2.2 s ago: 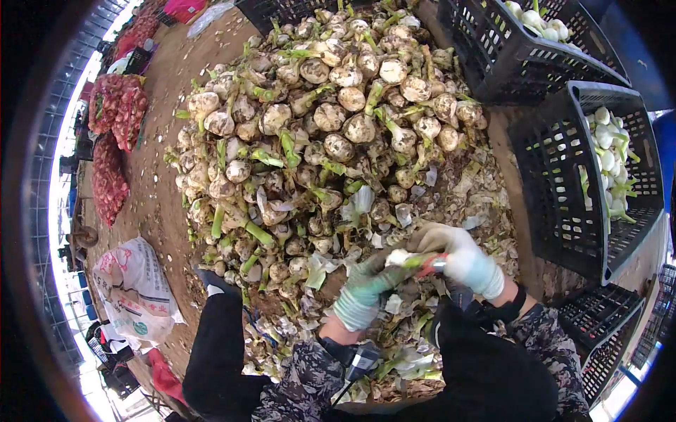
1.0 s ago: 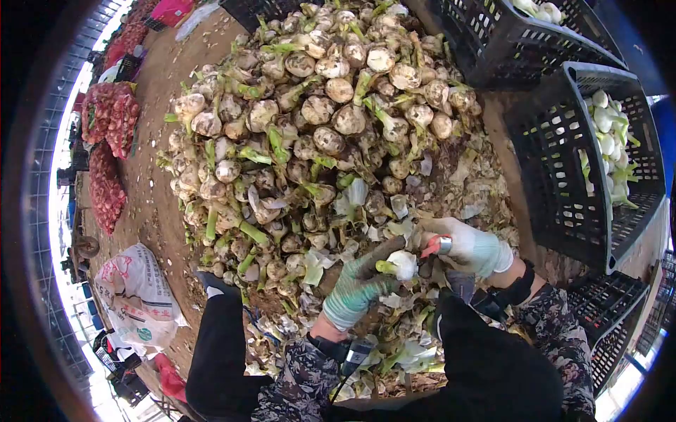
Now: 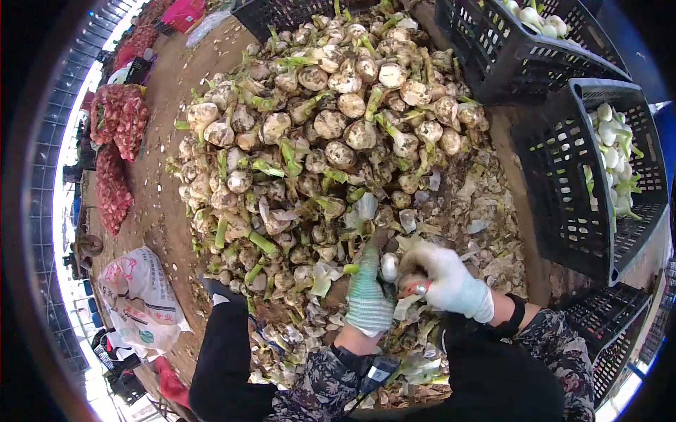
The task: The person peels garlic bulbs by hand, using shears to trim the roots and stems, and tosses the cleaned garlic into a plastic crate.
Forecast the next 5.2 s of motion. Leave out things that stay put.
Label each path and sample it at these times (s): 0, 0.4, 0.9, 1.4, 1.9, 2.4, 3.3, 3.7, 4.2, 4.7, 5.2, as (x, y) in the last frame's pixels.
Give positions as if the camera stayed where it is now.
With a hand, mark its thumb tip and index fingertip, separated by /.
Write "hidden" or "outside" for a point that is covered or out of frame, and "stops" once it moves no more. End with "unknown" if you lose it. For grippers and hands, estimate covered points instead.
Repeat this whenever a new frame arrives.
red-handled shears: (416, 288) (430, 251) (411, 288) (412, 177) (452, 215) (455, 218) (424, 247) (433, 258) (428, 265) (447, 231) (436, 266)
garlic bulb with green stem: hidden hidden hidden hidden hidden (462, 203) (400, 253) (399, 255) (397, 249) (399, 268) (404, 271)
left hand: (376, 249)/(383, 234) (375, 257)/(372, 231) (348, 247)/(381, 219) (385, 265)/(389, 254) (388, 271)/(391, 262) (396, 273)/(399, 265) (414, 270)/(386, 235) (416, 271)/(389, 236) (401, 254)/(378, 233) (415, 283)/(398, 244) (414, 294)/(401, 249)
right hand: (412, 278)/(409, 260) (423, 246)/(420, 233) (394, 288)/(389, 260) (415, 174)/(423, 181) (463, 208)/(469, 188) (457, 217)/(471, 190) (418, 244)/(409, 235) (417, 254)/(412, 240) (421, 252)/(425, 242) (446, 228)/(444, 214) (420, 268)/(416, 259)

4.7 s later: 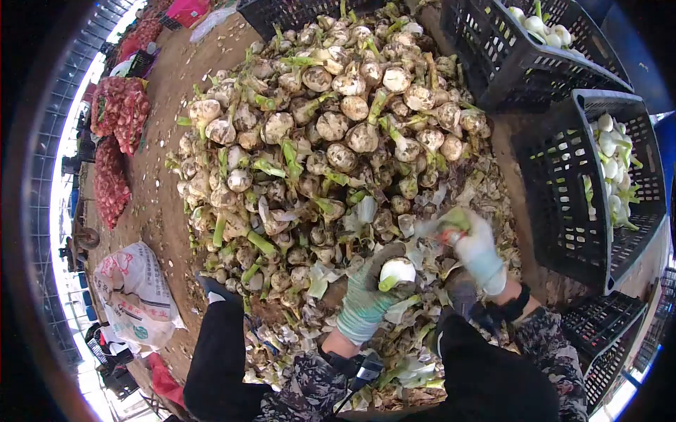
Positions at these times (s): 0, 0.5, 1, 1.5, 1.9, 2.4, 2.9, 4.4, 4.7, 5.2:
red-handled shears: (446, 236) (435, 271) (441, 281) (438, 296) (440, 284) (437, 250) (412, 288) (377, 251) (415, 283) (440, 285)
garlic bulb with green stem: (398, 272) (403, 276) (408, 274) (412, 282) (411, 275) (379, 285) (379, 295) hidden hidden hidden
pale green garlic peel: (364, 211) (364, 211) (364, 211) (364, 211) (364, 211) (364, 211) (364, 211) (367, 226) (401, 252) (372, 258)
left hand: (414, 288)/(398, 249) (412, 299)/(400, 253) (413, 291)/(402, 256) (418, 300)/(414, 264) (416, 294)/(412, 254) (369, 257)/(364, 228) (381, 279)/(386, 259) (362, 268)/(369, 261) (368, 268)/(376, 269) (365, 263)/(363, 260)
right hand: (446, 233)/(443, 219) (419, 273)/(414, 264) (427, 268)/(418, 268) (431, 288)/(435, 275) (428, 279)/(420, 259) (435, 251)/(432, 233) (402, 291)/(385, 271) (377, 247)/(394, 223) (405, 272)/(423, 238) (427, 284)/(423, 237)

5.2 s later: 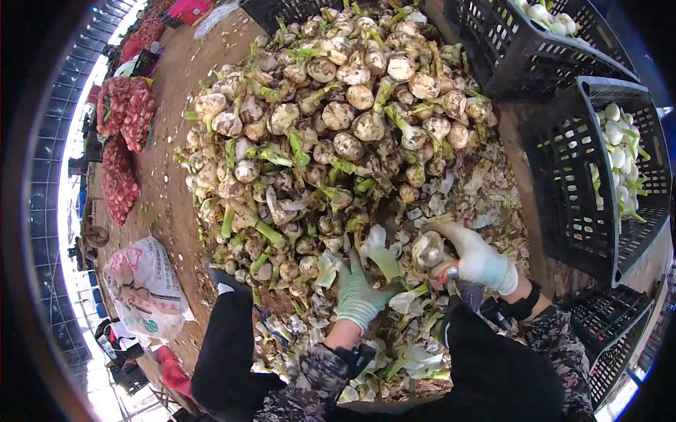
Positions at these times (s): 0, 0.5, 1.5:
red-handled shears: (447, 273) (449, 253) (437, 257)
garlic bulb with dirty skin: (428, 250) (397, 255) (401, 253)
left hand: (372, 252)/(371, 248) (383, 254)/(393, 235) (394, 262)/(388, 233)
right hand: (434, 273)/(430, 225) (442, 247)/(441, 211) (422, 248)/(418, 237)

